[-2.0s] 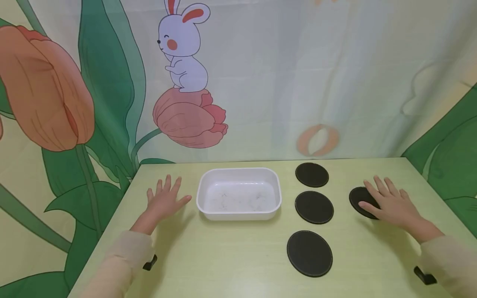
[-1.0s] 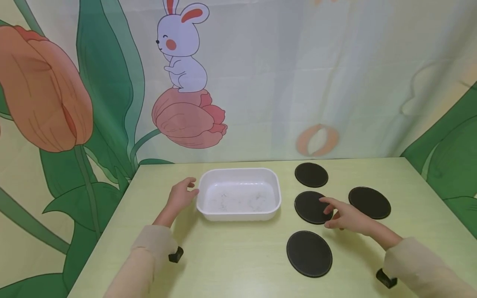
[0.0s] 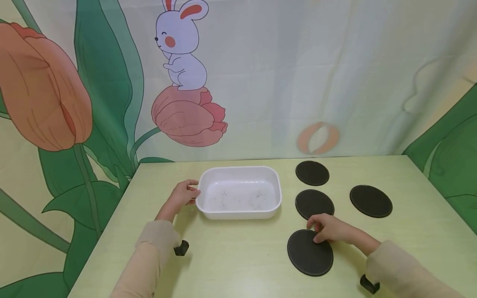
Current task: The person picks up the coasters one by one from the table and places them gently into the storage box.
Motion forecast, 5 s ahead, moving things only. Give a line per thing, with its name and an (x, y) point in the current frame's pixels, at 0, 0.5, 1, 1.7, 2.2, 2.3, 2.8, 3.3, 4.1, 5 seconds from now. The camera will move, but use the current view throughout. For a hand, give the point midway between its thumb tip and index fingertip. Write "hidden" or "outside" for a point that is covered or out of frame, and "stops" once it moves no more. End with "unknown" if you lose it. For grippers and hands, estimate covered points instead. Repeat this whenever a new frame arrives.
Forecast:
black round coaster: (310, 252) (310, 254) (312, 257) (296, 237) (273, 209) (268, 202) (256, 186) (247, 186) (238, 192) (237, 196)
right hand: (305, 227) (307, 230) (309, 229) (299, 212) (282, 192) (279, 188) (269, 177) (261, 177) (250, 184) (261, 176)

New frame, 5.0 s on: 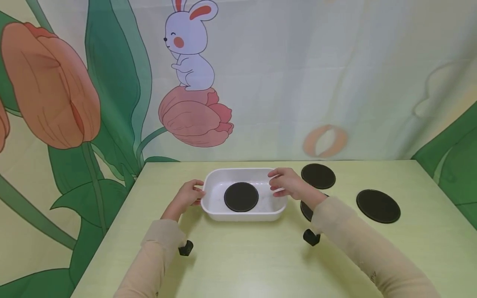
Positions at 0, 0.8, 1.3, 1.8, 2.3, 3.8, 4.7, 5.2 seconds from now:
black round coaster: (316, 209) (316, 209) (316, 209) (316, 209) (320, 209) (323, 208) (293, 185) (271, 183)
right hand: (267, 177) (300, 175) (315, 180) (321, 185) (321, 191) (325, 190) (300, 172) (281, 171)

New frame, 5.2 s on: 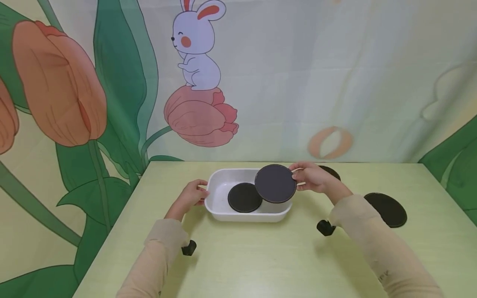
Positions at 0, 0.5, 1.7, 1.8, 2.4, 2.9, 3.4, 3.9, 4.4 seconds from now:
black round coaster: (276, 184) (259, 185) (245, 196) stops
right hand: (286, 172) (271, 175) (260, 186) (261, 186) (273, 170) (293, 165) (311, 167) (322, 171) (328, 174)

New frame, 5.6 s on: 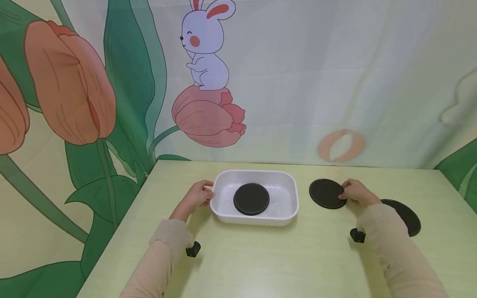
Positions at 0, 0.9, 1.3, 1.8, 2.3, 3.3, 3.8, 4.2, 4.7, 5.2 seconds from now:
black round coaster: (328, 194) (328, 196) (327, 195) (322, 186) (305, 181) (262, 188) (252, 190) (251, 195) stops
right hand: (332, 189) (333, 191) (332, 186) (329, 176) (313, 171) (273, 176) (265, 181) (264, 186) (269, 181) (283, 172)

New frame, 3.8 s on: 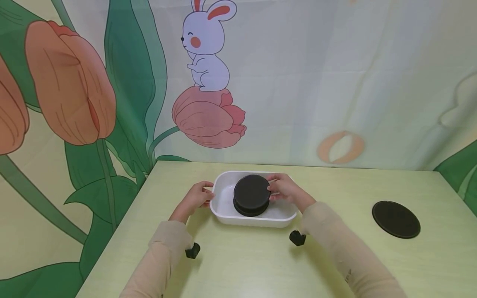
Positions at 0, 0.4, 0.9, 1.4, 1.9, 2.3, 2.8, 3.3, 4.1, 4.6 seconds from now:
right hand: (265, 182) (264, 187) (269, 182) (283, 173) (303, 172) (318, 172) (336, 178) (354, 184) (379, 195) (389, 202)

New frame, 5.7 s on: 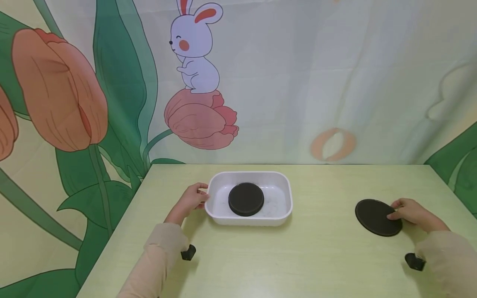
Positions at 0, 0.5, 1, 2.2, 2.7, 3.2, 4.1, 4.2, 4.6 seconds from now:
black round coaster: hidden (378, 219) (376, 218) (322, 194) (299, 193) (281, 192) (251, 188) (249, 189) (246, 193)

